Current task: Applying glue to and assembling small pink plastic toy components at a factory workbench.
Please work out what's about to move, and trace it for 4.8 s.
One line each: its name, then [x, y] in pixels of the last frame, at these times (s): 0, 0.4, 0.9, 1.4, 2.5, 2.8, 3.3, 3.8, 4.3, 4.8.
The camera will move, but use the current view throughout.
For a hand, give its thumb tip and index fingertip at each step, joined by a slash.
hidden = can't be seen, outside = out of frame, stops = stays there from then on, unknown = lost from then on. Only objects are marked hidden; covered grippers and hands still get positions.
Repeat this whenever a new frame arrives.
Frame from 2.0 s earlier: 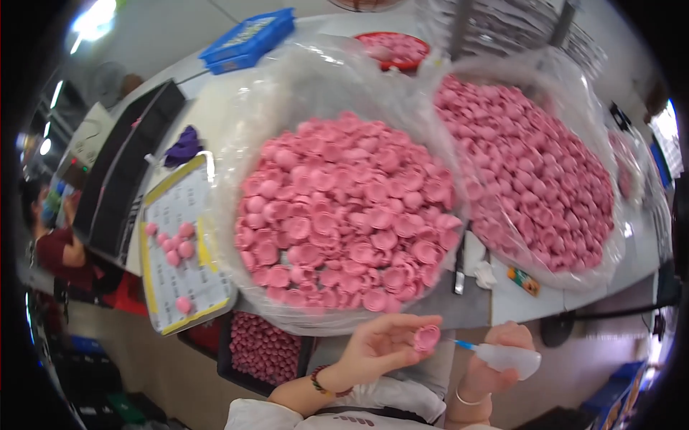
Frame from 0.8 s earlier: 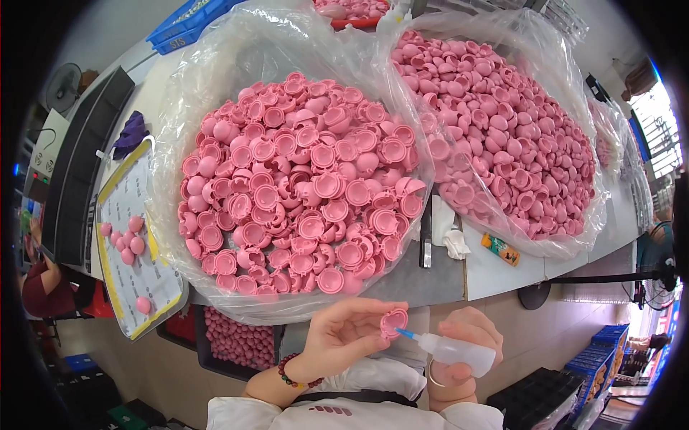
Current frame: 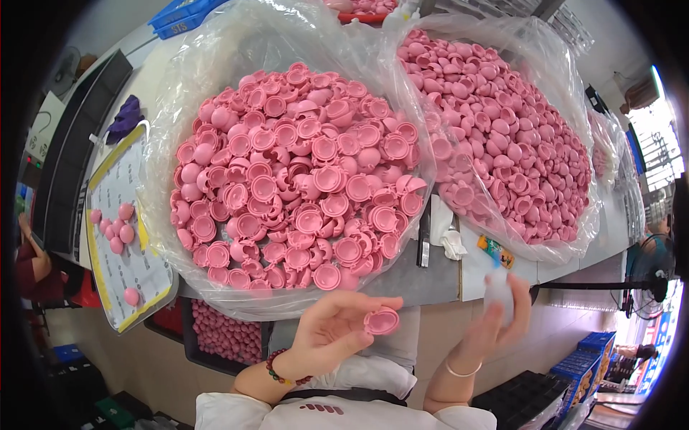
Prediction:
glue bottle with blue nozzle: [498, 295] [483, 262] [484, 260] [484, 260] [484, 260] [484, 260] [484, 260] [501, 263] [491, 262] [489, 265]
pink rimmed half shell: [381, 321] [371, 325] [389, 341] [393, 330] [399, 322] [401, 320] [397, 315] [367, 333] [379, 340] [373, 344]
pink domed half shell: hidden hidden hidden [421, 290] [407, 320] [407, 319] [399, 320] [367, 333] [379, 340] [373, 344]
left hand: [373, 337]/[374, 304] [360, 336]/[369, 298] [371, 356]/[377, 313] [380, 354]/[379, 313] unknown
right hand: [498, 302]/[509, 276] [492, 273]/[514, 251] [535, 218]/[542, 200] [414, 304]/[429, 277] [407, 327]/[417, 306] [402, 330]/[417, 306] [456, 313]/[474, 306] [489, 256]/[495, 244] [492, 258]/[489, 247] [491, 260]/[486, 248]

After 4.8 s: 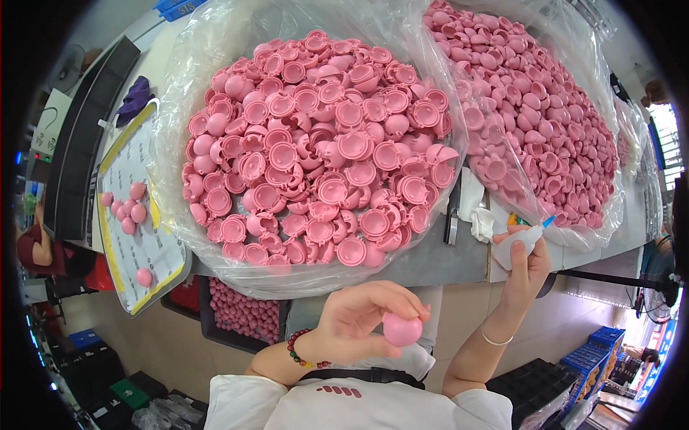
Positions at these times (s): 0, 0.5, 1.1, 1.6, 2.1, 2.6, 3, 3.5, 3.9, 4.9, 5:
glue bottle with blue nozzle: [518, 245] [519, 248] [522, 248] [521, 250] [477, 319] [517, 308] [487, 352] [489, 345] [492, 339] [514, 225] [514, 225]
pink rimmed half shell: [402, 328] [404, 338] [388, 359] [136, 233] stops
pink domed half shell: [402, 328] [404, 338] [388, 359] [136, 233] stops
pink rimmed half shell: hidden hidden hidden hidden [390, 312] [417, 308] [414, 306] [413, 310] [412, 309] [413, 317] [416, 307]
left hand: [400, 355]/[409, 312] [405, 362]/[415, 325] [389, 376]/[397, 342] [213, 232]/[196, 218] [397, 336]/[385, 298] [404, 340]/[413, 286] [403, 330]/[405, 288] [401, 333]/[406, 291] [401, 332]/[408, 291] [388, 323]/[415, 284] [391, 320]/[421, 276]
right hand: [520, 240]/[515, 228] [522, 242]/[516, 229] [524, 244]/[518, 230] [521, 243]/[515, 231] [497, 334]/[447, 297] [518, 338]/[519, 277] [478, 394]/[474, 326] [491, 386]/[475, 317] [495, 379]/[478, 310] [558, 236]/[578, 225] [572, 219]/[587, 206]

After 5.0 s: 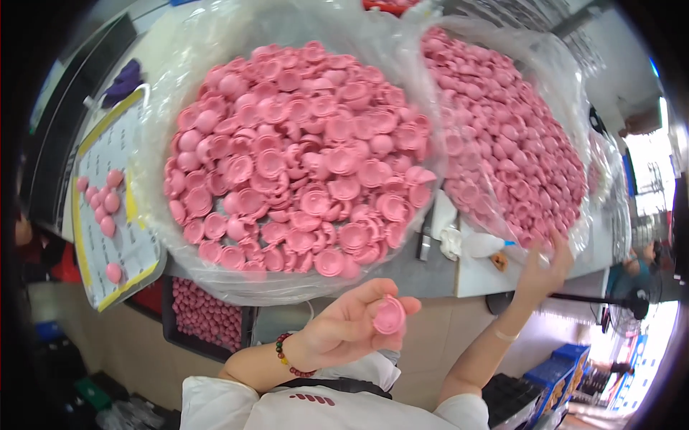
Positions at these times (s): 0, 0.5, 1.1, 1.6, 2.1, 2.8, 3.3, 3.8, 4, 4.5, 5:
glue bottle with blue nozzle: [482, 245] [482, 245] [482, 245] [482, 245] [482, 245] [482, 245] [486, 248] [481, 258] [486, 264] [484, 264] [450, 319]
pink rimmed half shell: [389, 316] [385, 326] [388, 315] [387, 318] [396, 312] [395, 313] [379, 316] [383, 332] [351, 377] [199, 301] [116, 222]
pink domed half shell: hidden hidden [426, 280] [431, 271] [431, 314] [398, 317] [379, 316] [383, 332] [351, 377] [199, 301] [116, 222]
left hand: [365, 328]/[393, 287] [362, 335]/[380, 294] [373, 329]/[380, 292] [374, 331]/[383, 297] [383, 333]/[389, 298] [402, 340]/[403, 298] [374, 339]/[395, 309] [369, 350]/[395, 321] [333, 391]/[361, 370] [153, 231]/[141, 217] [328, 317]/[340, 311]
right hand: [537, 238]/[552, 226] [532, 216]/[539, 210] [422, 283]/[431, 265] [439, 274]/[447, 265] [423, 318]/[434, 304] [455, 316]/[471, 309] [480, 252]/[492, 238] [479, 260]/[482, 245] [491, 266]/[486, 248] [489, 267]/[483, 249] [463, 329]/[443, 297]

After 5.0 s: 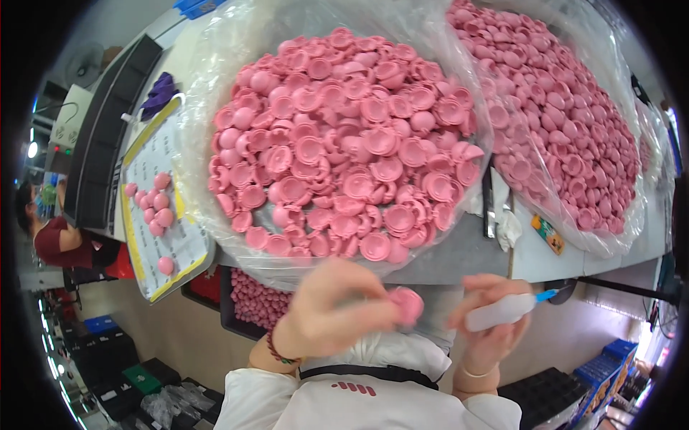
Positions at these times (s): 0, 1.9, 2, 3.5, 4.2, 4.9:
glue bottle with blue nozzle: [501, 312] [515, 353] [514, 352] [540, 231] stops
pink rimmed half shell: [404, 306] [441, 317] [441, 318] [439, 317] [429, 313] [424, 314]
left hand: [376, 304]/[387, 298] [429, 346]/[433, 303] [429, 346]/[433, 304] [424, 339]/[430, 288] [416, 340]/[418, 292] [416, 345]/[409, 292]
right hand: [512, 323]/[496, 287] [506, 403]/[510, 329] [505, 402]/[510, 328] [598, 227]/[614, 213] [598, 202]/[605, 191] [541, 275]/[546, 252]

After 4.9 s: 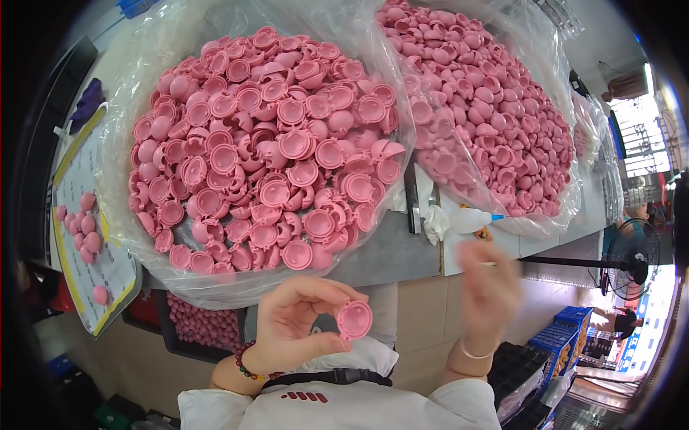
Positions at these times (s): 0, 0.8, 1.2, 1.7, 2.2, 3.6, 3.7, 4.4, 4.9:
glue bottle with blue nozzle: [469, 220] [469, 220] [469, 220] [469, 220] [469, 220] [482, 237] [484, 239] [424, 320] [470, 326]
pink rimmed half shell: [354, 319] [369, 311] [383, 314] [381, 313] [384, 324] [90, 277] stops
pink domed half shell: hidden [409, 267] [394, 314] [385, 318] [386, 327] [90, 277] stops
pink rimmed half shell: [164, 241] [164, 241] [164, 241] [164, 241] [164, 241] [164, 241] [164, 241] [373, 312] [371, 314]
left hand: [354, 350]/[336, 298] [365, 340]/[359, 292] [379, 336]/[377, 300] [385, 343]/[387, 300] [384, 344]/[386, 305] [144, 253]/[135, 242] [164, 252]/[155, 244] [363, 331]/[363, 294] [361, 335]/[360, 292]
right hand: [474, 263]/[477, 240] [416, 280]/[421, 263] [386, 322]/[398, 299] [384, 328]/[393, 325] [440, 302]/[463, 289] [501, 234]/[486, 212] [504, 239]/[487, 215] [459, 333]/[417, 285] [491, 352]/[466, 297]

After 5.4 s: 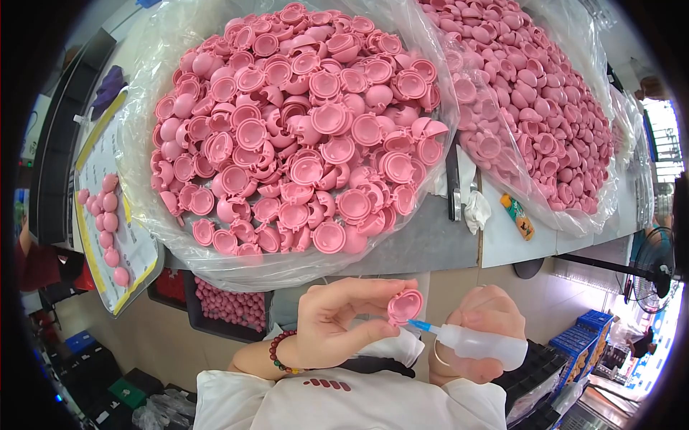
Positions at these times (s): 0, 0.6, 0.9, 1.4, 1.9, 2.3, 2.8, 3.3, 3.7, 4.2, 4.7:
glue bottle with blue nozzle: [482, 345] [486, 339] [487, 341] [514, 213] stops
pink rimmed half shell: [405, 306] [402, 309] [398, 303] [399, 302] [388, 314] [386, 317] [407, 312] [398, 295] [373, 275] [370, 280] [409, 310]
pink domed half shell: hidden hidden hidden hidden hidden hidden [437, 272] [420, 245] [424, 263] [430, 287] [436, 313]
left hand: [393, 334]/[395, 288] [393, 339]/[396, 291] [391, 326]/[392, 291] [382, 319]/[396, 271] [366, 319]/[394, 276] [367, 324]/[383, 285] [390, 341]/[405, 284] [386, 323]/[393, 271] [370, 307]/[362, 251] [354, 310]/[353, 247] [402, 333]/[409, 293]
right hand: [487, 392]/[467, 317] [488, 386]/[475, 304] [489, 381]/[485, 305] [514, 220]/[535, 203] [577, 186]/[589, 173] [568, 171]/[570, 167] [436, 277]/[444, 257] [438, 261]/[437, 238] [372, 315]/[374, 302] [362, 299]/[357, 287] [421, 317]/[442, 286]

